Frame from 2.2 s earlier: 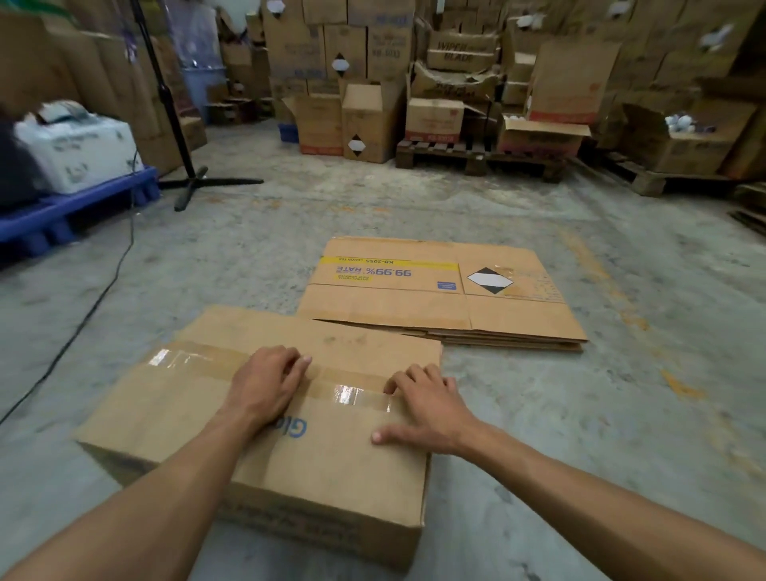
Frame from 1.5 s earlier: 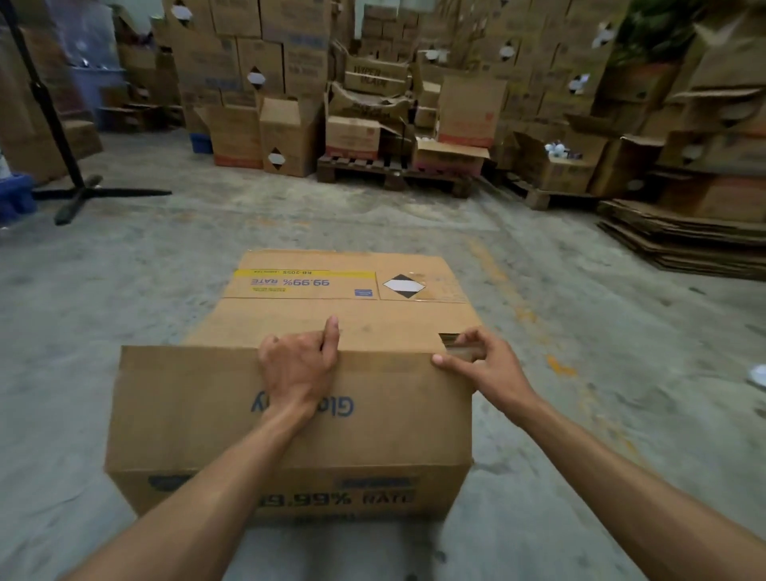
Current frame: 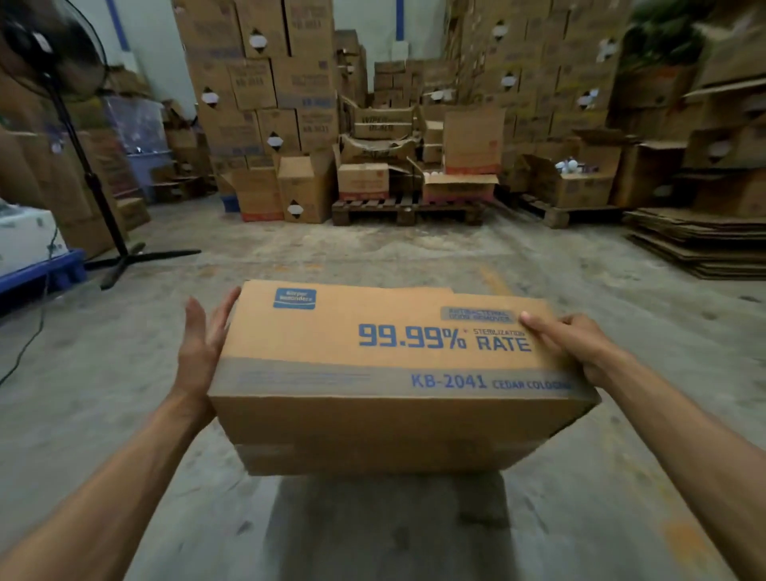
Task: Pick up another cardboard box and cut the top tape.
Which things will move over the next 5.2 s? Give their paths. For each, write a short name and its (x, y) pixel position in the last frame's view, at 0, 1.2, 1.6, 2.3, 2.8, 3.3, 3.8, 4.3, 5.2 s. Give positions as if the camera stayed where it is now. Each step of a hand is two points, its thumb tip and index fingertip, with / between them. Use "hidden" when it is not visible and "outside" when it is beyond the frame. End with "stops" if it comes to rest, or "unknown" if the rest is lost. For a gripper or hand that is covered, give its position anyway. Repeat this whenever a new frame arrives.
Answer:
taped cardboard box: (395, 377) (409, 463) (415, 470) (416, 464) (415, 464) (427, 468) (438, 479) (421, 474) (424, 465)
cutter blade with white handle: hidden hidden outside outside outside (409, 436) (348, 424) (297, 415) (291, 418)
left hand: (201, 296)/(244, 292) (301, 399)/(276, 394) (338, 400)/(313, 387) (386, 413)/(369, 406) (380, 423)/(360, 409) (326, 434)/(296, 413) (281, 443)/(269, 420) (258, 425)/(258, 445) (264, 424)/(274, 461)
right hand: (521, 309)/(536, 330) (490, 398)/(513, 378) (497, 439)/(506, 440) outside outside (412, 430)/(421, 432) (330, 410)/(337, 415) (310, 410)/(307, 408) (307, 412)/(311, 420)

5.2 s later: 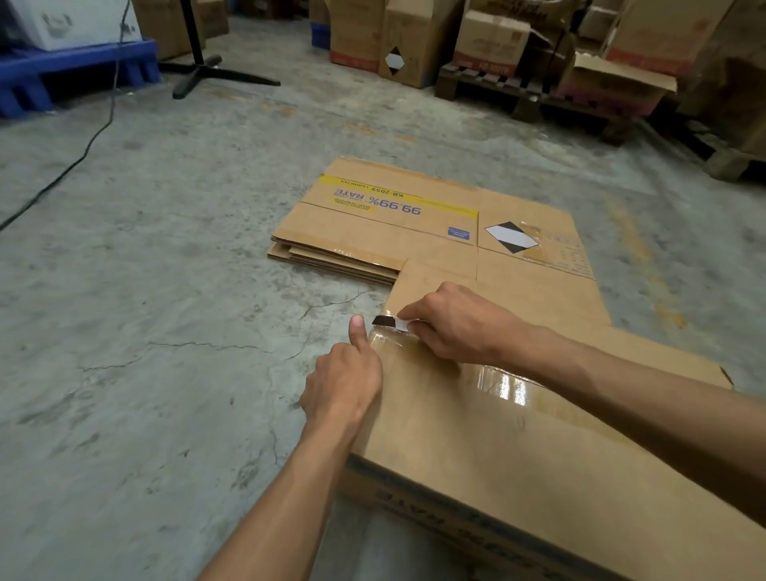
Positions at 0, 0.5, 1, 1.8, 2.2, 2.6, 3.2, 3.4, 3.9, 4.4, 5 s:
taped cardboard box: (551, 437) (551, 436) (551, 449) (565, 453) (564, 448) (557, 451) (554, 460) (551, 457) (556, 457) (567, 461) (580, 474)
cutter blade with white handle: (396, 322) (387, 322) (397, 326) (403, 327) (403, 330) (399, 327) (397, 331) (395, 328) (409, 332) (450, 353) (581, 416)
left hand: (353, 315)/(348, 356) (355, 316)/(349, 357) (355, 318)/(349, 359) (360, 315)/(353, 356) (362, 316)/(352, 354) (382, 298)/(398, 351) (369, 301)/(396, 356) (370, 305)/(375, 369) (373, 312)/(358, 369) (373, 310)/(354, 365) (379, 312)/(343, 350)
right hand: (411, 319)/(411, 330) (410, 318)/(398, 314) (417, 322)/(409, 322) (422, 324)/(407, 324) (425, 333)/(413, 329) (417, 329)/(424, 336) (409, 325)/(421, 333) (407, 319)/(405, 329) (422, 327)/(399, 309) (464, 350)/(442, 342) (590, 399)/(566, 397)

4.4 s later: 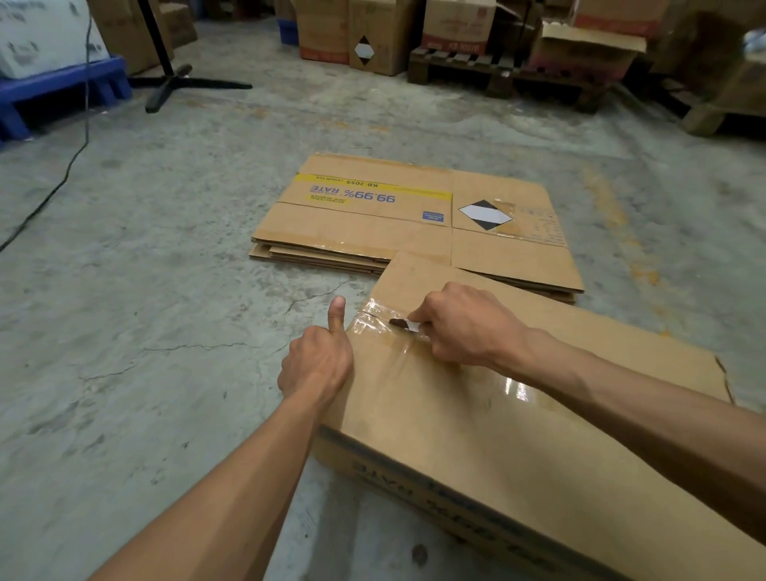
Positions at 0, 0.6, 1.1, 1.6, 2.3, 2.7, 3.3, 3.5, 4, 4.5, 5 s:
taped cardboard box: (527, 413) (542, 424) (525, 426) (533, 427) (475, 382) (477, 383) (483, 383) (498, 388) (493, 376) (503, 377) (507, 384)
cutter blade with white handle: (409, 326) (520, 367) (607, 404) (608, 399) (607, 375) (666, 396) (699, 405) (698, 406) (706, 410) (705, 409) (689, 410)
left hand: (339, 295)/(331, 348) (344, 296)/(319, 336) (351, 295)/(320, 332) (506, 339)/(486, 317) (517, 355)/(494, 329) (523, 358)/(495, 329) (573, 345)/(516, 324) (700, 346)/(649, 332) (638, 368)/(643, 342) (654, 371)/(642, 340) (659, 367)/(637, 340)
right hand: (425, 323)/(407, 319) (539, 354)/(520, 356) (635, 394)/(607, 394) (629, 390)/(595, 376) (621, 368)/(602, 362) (705, 392)/(675, 387) (734, 404)/(691, 382) (733, 408)/(693, 390) (742, 413)/(706, 391) (732, 412)/(704, 395) (701, 425)/(688, 408)

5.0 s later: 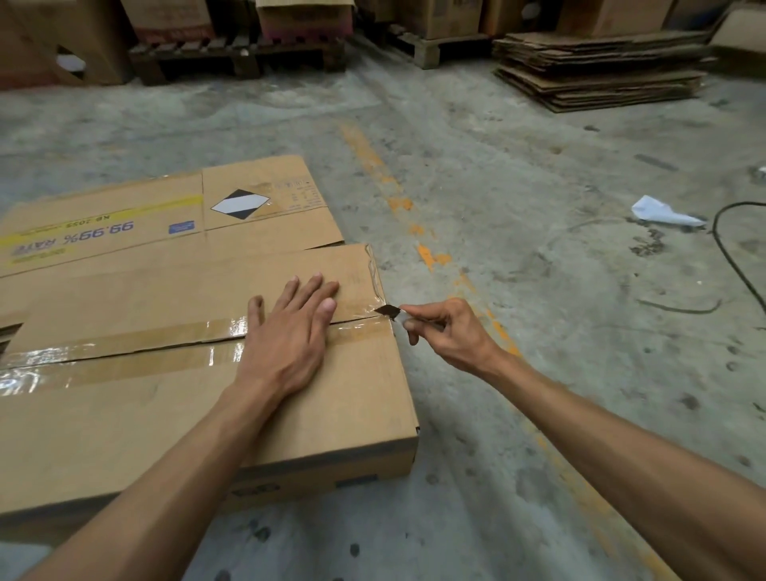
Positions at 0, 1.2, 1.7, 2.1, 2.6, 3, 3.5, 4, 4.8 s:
taped cardboard box: (203, 383) (209, 384) (200, 383) (199, 388) (208, 378) (235, 368) (254, 360) (245, 360) (210, 368)
cutter blade with white handle: (399, 314) (403, 314) (391, 313) (403, 313) (422, 299) (414, 297) (418, 304) (397, 301) (408, 343)
left hand: (326, 299)/(334, 277) (320, 294)/(329, 283) (313, 290)/(316, 297) (312, 291)/(302, 334) (327, 294)/(324, 301) (365, 266)/(381, 266) (373, 262)/(378, 274) (376, 256)/(365, 279) (329, 278)/(336, 262)
right hand: (409, 322)/(400, 312) (418, 312)/(406, 300) (429, 305)/(392, 302) (409, 319)/(394, 314) (426, 296)/(422, 301) (415, 293)/(419, 292) (420, 301)/(421, 302) (400, 299)/(399, 298) (408, 342)/(407, 338)

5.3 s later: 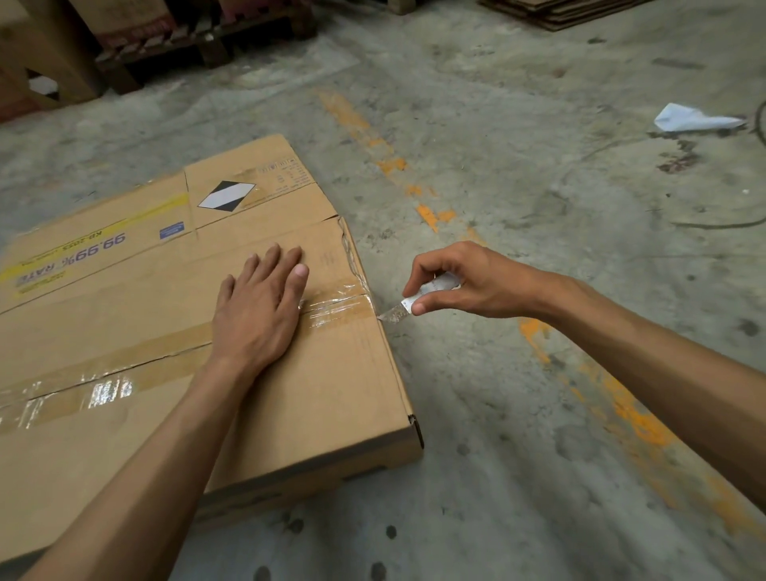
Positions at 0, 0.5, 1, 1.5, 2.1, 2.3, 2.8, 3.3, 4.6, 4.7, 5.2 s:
taped cardboard box: (203, 377) (203, 380) (194, 379) (200, 377) (180, 389) (174, 405) (193, 398) (264, 364) (376, 317) (389, 313) (417, 303)
cutter blade with white handle: (414, 301) (405, 297) (397, 293) (385, 268) (384, 243) (380, 260) (307, 309) (268, 337) (310, 289) (324, 288) (441, 240)
left hand: (300, 268)/(297, 245) (298, 261)/(297, 244) (302, 272)/(298, 246) (297, 270)/(296, 248) (283, 264)/(279, 279) (252, 275)/(260, 317) (63, 379)/(61, 362) (101, 359)/(104, 344) (148, 308)/(163, 290) (177, 293)/(176, 278) (252, 296)/(252, 283)
right hand: (409, 306)/(408, 300) (396, 302)/(401, 295) (388, 296)/(399, 291) (374, 268)/(387, 265) (373, 237)/(388, 238) (367, 264)/(380, 258) (302, 305)/(308, 291) (262, 339)/(263, 324) (304, 283)/(314, 284) (314, 284)/(326, 284) (439, 248)/(461, 240)

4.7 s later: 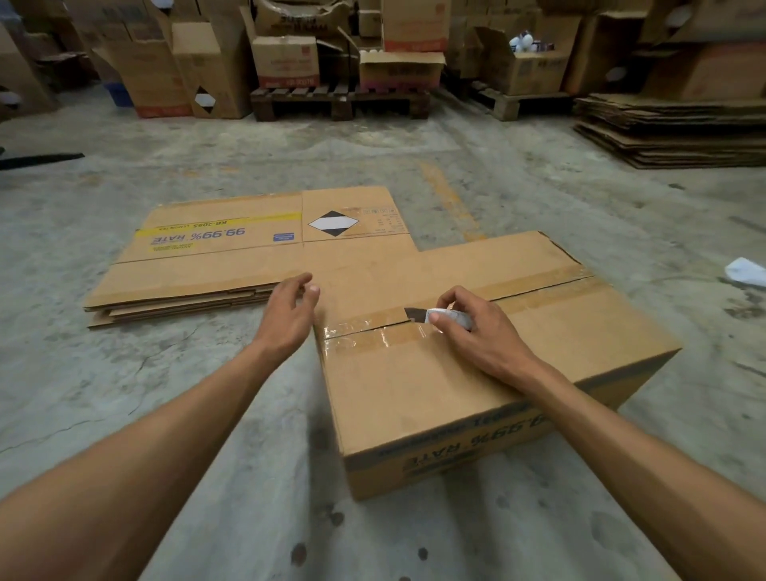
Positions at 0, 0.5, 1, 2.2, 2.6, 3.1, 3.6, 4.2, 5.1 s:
taped cardboard box: (479, 353) (503, 353) (538, 339) (556, 320) (549, 320) (544, 319) (551, 322) (580, 324) (578, 326)
cutter blade with white handle: (438, 316) (532, 309) (563, 284) (595, 409) (611, 415) (609, 406) (597, 406) (596, 401) (601, 405)
left hand: (314, 286)/(311, 275) (387, 305)/(368, 297) (471, 397)/(434, 352) (524, 319)/(509, 318) (516, 319)/(508, 317) (523, 323)/(518, 317) (525, 319)/(520, 319) (544, 350)/(523, 335) (549, 359)/(516, 337)
right hand: (432, 311)/(439, 314) (530, 315)/(549, 315) (564, 290)/(580, 285) (591, 408)/(603, 410) (604, 410)/(612, 412) (607, 404)/(623, 410) (596, 404)/(601, 414) (590, 394)/(593, 394) (598, 401)/(600, 404)

